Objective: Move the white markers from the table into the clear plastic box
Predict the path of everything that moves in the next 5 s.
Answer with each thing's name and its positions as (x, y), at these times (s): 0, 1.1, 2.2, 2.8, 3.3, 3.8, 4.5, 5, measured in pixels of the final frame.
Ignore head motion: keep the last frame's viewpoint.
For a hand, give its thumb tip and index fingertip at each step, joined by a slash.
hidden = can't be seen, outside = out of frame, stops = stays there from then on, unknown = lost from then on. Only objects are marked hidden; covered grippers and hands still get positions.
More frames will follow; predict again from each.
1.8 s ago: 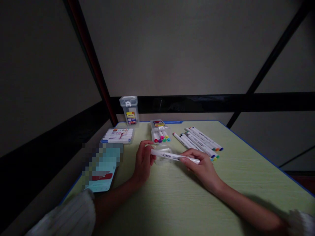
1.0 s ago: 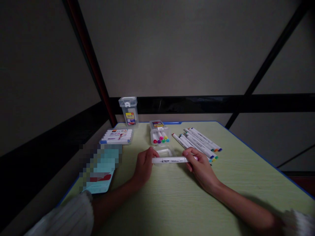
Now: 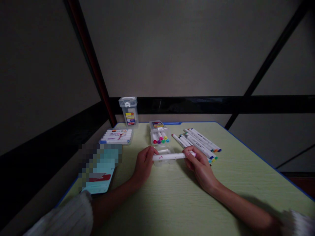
white marker with pink end: (173, 156) (172, 157) (173, 156) (174, 154) (174, 153) (175, 152) (156, 149) (156, 142)
left hand: (155, 147)/(157, 156) (153, 145)/(157, 154) (155, 147)/(158, 154) (155, 146)/(158, 156) (156, 148)/(158, 154) (159, 152)/(159, 155) (155, 166)/(157, 166) (159, 155)/(160, 153)
right hand: (185, 151)/(185, 157) (186, 150)/(186, 157) (187, 148)/(186, 158) (187, 150)/(188, 153) (187, 151)/(188, 149) (188, 150)/(190, 147) (186, 152)/(188, 148) (184, 154)/(186, 149)

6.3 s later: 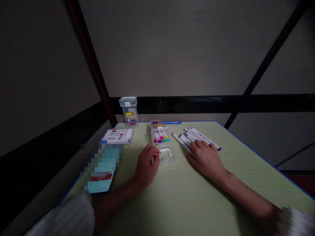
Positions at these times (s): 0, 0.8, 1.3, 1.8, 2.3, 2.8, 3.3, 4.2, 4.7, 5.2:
white marker with dark red end: (182, 142) (186, 131) (169, 151) (172, 154) stops
left hand: (156, 155)/(160, 157) (157, 154)/(159, 153) (159, 149)/(157, 146) (159, 148)/(164, 156) (158, 146)/(162, 155) (157, 145)/(162, 154) (155, 144)/(161, 153) (156, 147)/(159, 154) (157, 147)/(158, 150) (158, 147)/(157, 150)
right hand: (189, 153)/(192, 150) (190, 144)/(191, 150) (186, 147)/(189, 156) (190, 143)/(186, 154) (186, 146)/(187, 155) (185, 148)/(186, 155) (184, 150)/(183, 152) (183, 148)/(183, 153) stops

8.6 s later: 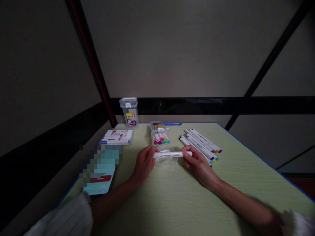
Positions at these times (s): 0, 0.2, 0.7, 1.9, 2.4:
right hand: (183, 152)/(183, 153) (183, 151)/(183, 153) (183, 150)/(184, 154) (182, 153)/(182, 157) (183, 152)/(186, 162)

